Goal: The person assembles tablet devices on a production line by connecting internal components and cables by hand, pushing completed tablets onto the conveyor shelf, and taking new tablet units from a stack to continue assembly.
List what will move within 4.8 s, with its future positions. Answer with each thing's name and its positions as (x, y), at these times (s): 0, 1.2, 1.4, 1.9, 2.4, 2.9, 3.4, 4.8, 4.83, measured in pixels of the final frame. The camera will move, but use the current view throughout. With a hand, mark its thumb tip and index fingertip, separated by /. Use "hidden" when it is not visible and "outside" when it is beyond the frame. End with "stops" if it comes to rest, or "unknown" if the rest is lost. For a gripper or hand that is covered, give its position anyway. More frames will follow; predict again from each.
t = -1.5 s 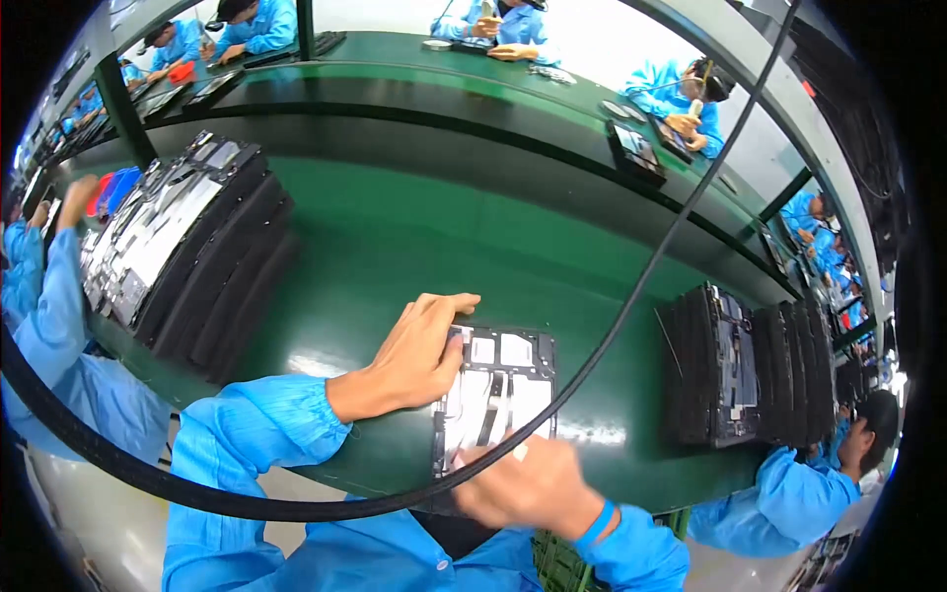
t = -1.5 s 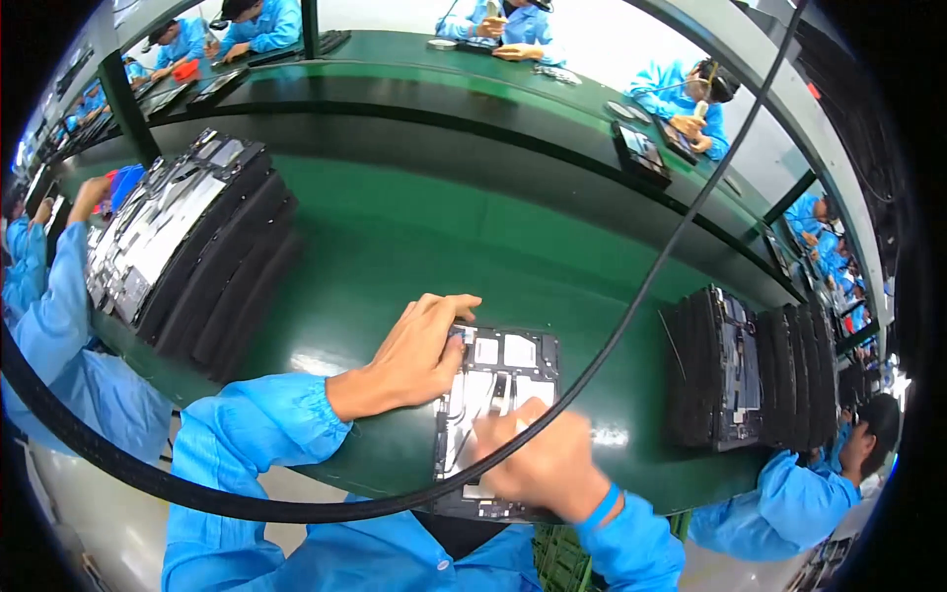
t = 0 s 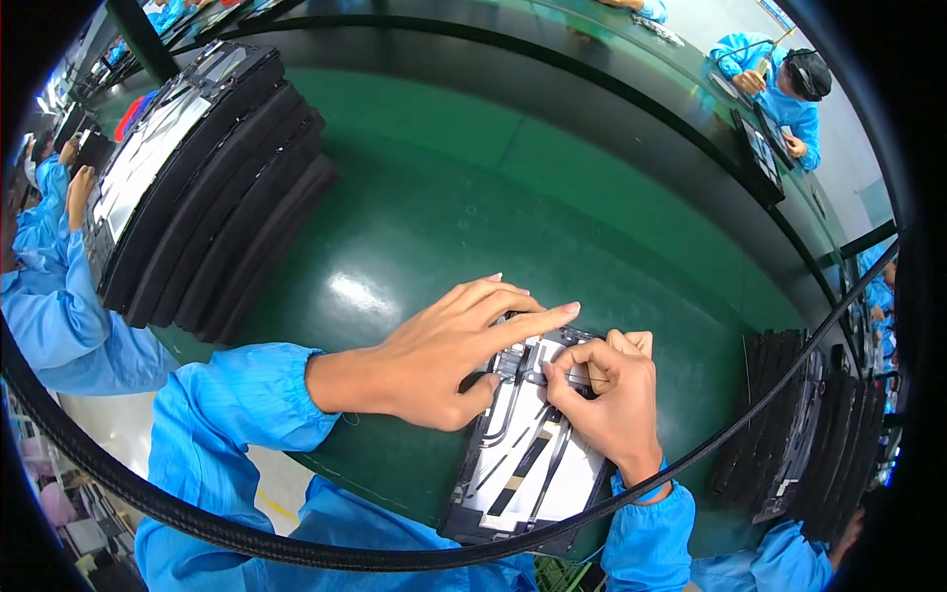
left hand: (478, 380)/(565, 309) (470, 425)/(484, 406) (481, 425)/(500, 414) (529, 476)/(591, 443) (544, 456)/(579, 430) (544, 457)/(569, 435) (558, 458)/(573, 434) (564, 448)/(578, 423) (564, 448)/(579, 423)
right hand: (547, 377)/(563, 374) (569, 403)/(580, 401) (587, 399)/(599, 398) (605, 413)/(614, 404) (604, 412)/(614, 406) (603, 405)/(610, 401) (594, 383)/(598, 374) (603, 410)/(608, 339) (603, 410)/(608, 339)

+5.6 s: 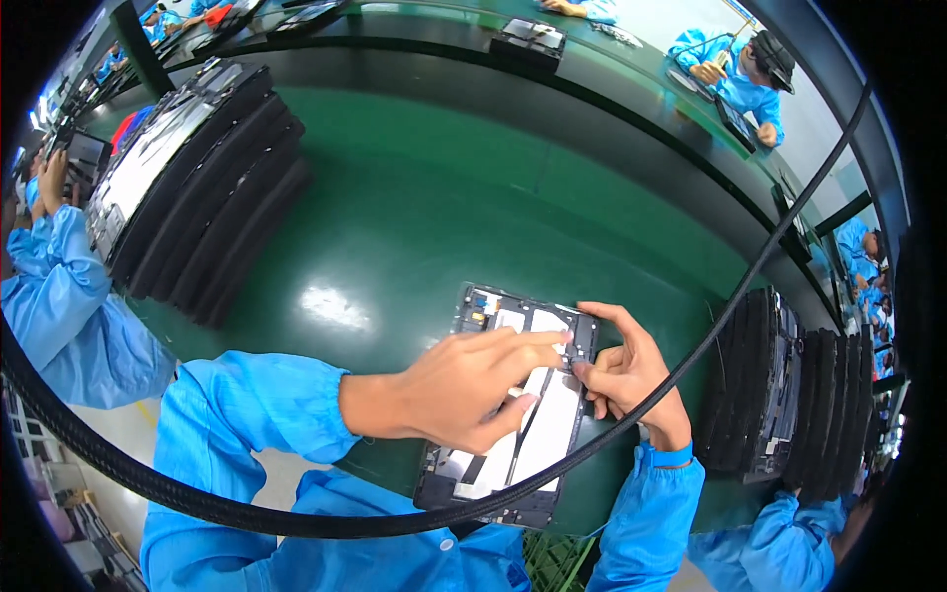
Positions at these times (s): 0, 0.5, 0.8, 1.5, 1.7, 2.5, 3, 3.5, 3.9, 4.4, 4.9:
open tablet assembly on black foam pad: (511, 403) (484, 400) (486, 395) (495, 394) (496, 393) (500, 391) (496, 386) (495, 388) (496, 377) (509, 378) (509, 387)
left hand: (522, 394)/(545, 366) (418, 466)/(420, 456) (416, 464)/(406, 452) (415, 465)/(419, 452) (412, 467)/(420, 453) (423, 430)/(423, 415) (418, 427)/(423, 411) (412, 420)/(417, 409) (412, 403)/(419, 392) (424, 378)/(429, 368) (429, 370)/(436, 356)
right hand: (575, 371)/(579, 313) (480, 445)/(481, 427) (474, 421)/(473, 411) (478, 433)/(473, 422) (480, 428)/(471, 414) (489, 415)/(472, 390) (488, 388)/(483, 378) (489, 357)/(488, 349) (485, 354)/(483, 344) (484, 350)/(481, 335) (491, 341)/(493, 317)

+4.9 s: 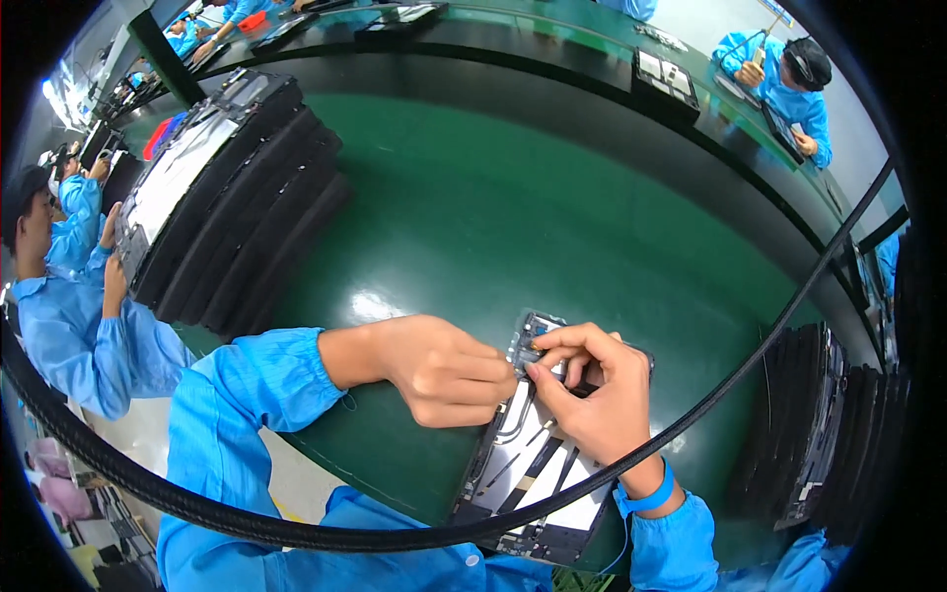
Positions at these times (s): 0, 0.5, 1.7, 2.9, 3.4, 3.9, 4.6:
open tablet assembly on black foam pad: (550, 435) (541, 435) (598, 157) (555, 136) stops
open tablet assembly on black foam pad: (815, 429) (815, 429) (815, 429) (557, 450) (557, 452) (567, 438) (582, 434)
left hand: (468, 398)/(477, 385) (473, 392)/(480, 379) (545, 208)/(573, 213) (520, 370)/(572, 336) (517, 397)/(588, 332) (523, 391)/(612, 346) (539, 382)/(596, 348)
right hand: (535, 372)/(538, 348) (532, 369)/(532, 347) (741, 479)/(778, 449) (511, 524)/(505, 507) (585, 377)/(600, 370) (594, 382)/(608, 384) (602, 412)/(618, 409)

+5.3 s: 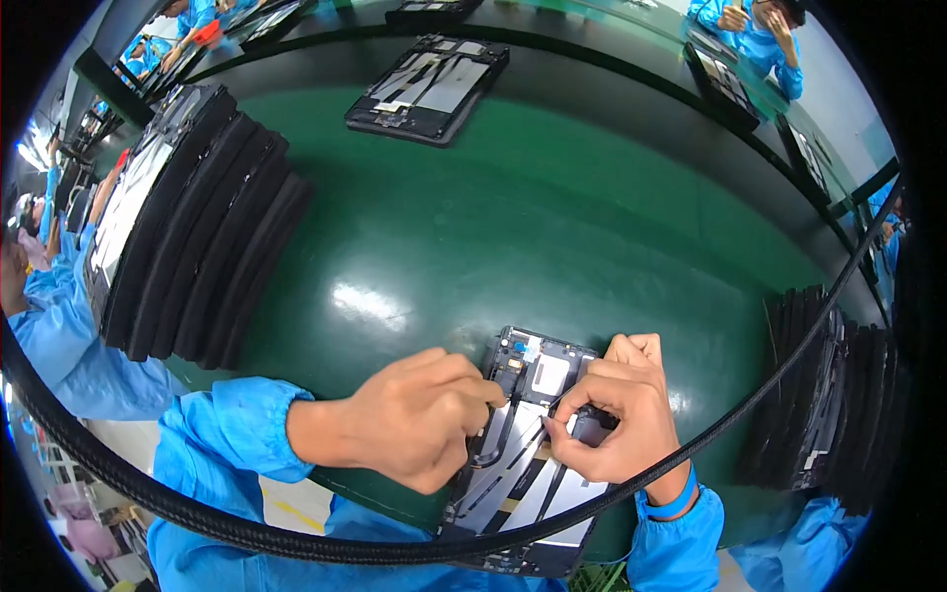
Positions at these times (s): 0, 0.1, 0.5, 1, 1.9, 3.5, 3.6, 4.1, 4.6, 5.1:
open tablet assembly on black foam pad: (533, 450) (537, 452) (554, 470) (574, 477) (571, 481) (575, 484) (574, 485) (558, 474) stops
left hand: (453, 429)/(482, 415) (459, 430)/(484, 420) (509, 453)/(544, 459) (560, 533)/(611, 512) (564, 498)/(591, 489) (551, 505)/(595, 476) (553, 505)/(597, 477) (560, 494)/(586, 473) (561, 487)/(594, 465) (562, 484)/(580, 474)
right hand: (561, 426)/(575, 420) (567, 431)/(579, 425) (617, 434)/(619, 434) (646, 439)/(661, 442) (631, 459)/(649, 456) (632, 455)/(653, 455) (631, 451)/(650, 453) (618, 427)/(621, 422) (613, 420)/(618, 413) (621, 451)/(621, 370)

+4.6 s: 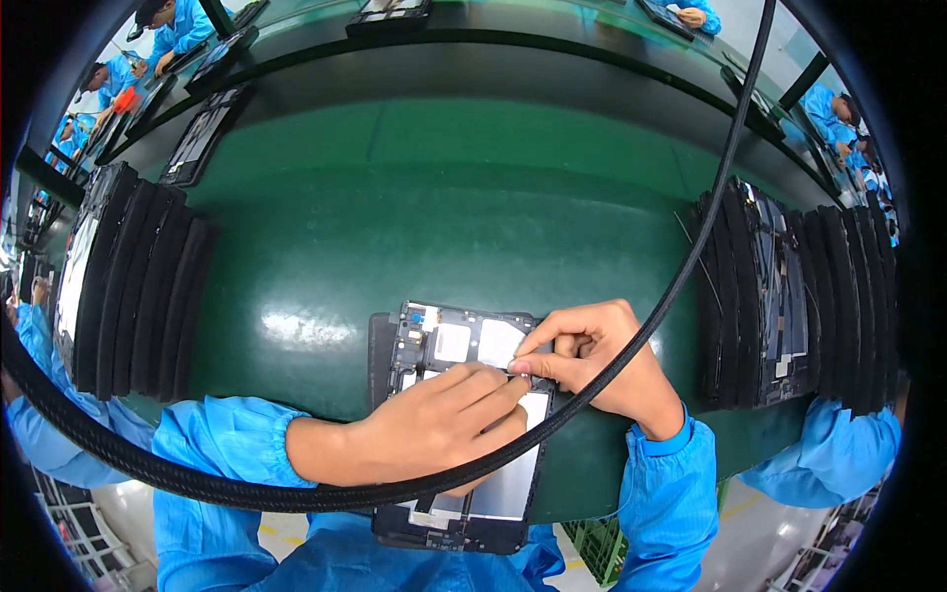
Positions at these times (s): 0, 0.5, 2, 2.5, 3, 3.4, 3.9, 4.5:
left hand: (484, 442)/(507, 412) (482, 438)/(491, 423) (383, 500)/(378, 486) (384, 491)/(379, 476) (379, 464)/(374, 448) (384, 456)/(383, 441) (383, 454)/(379, 439) (386, 420)/(382, 403)
right hand: (517, 362)/(522, 353) (537, 393)/(522, 310) (442, 449)/(439, 435) (444, 417)/(433, 412) (440, 403)/(437, 394) (439, 401)/(439, 391) (429, 389)/(423, 379) (430, 372)/(420, 357)

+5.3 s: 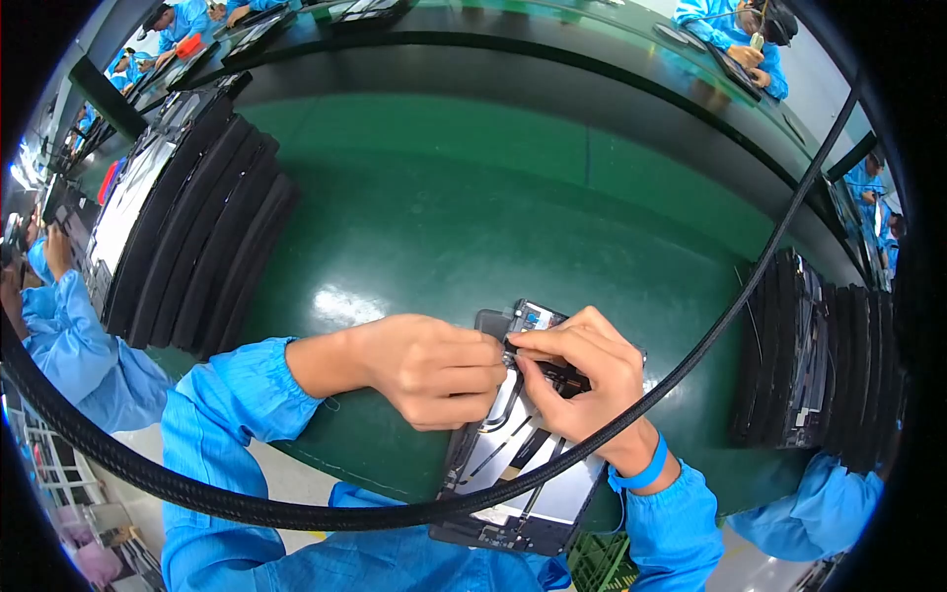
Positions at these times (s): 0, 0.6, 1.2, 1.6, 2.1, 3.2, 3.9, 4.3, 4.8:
left hand: (466, 407)/(472, 386) (467, 404)/(481, 384) (466, 541)/(526, 541) (474, 374)/(495, 362) (475, 377)/(501, 359) (472, 374)/(497, 353) (475, 363)/(505, 346) (473, 360)/(508, 345) (457, 521)/(515, 524)
right hand: (528, 363)/(516, 337) (535, 361)/(524, 318) (603, 324)/(609, 276) (528, 335)/(542, 325) (535, 338)/(548, 331) (536, 343)/(548, 337) (538, 346)/(549, 339) (536, 346)/(547, 337) (587, 309)/(598, 274)

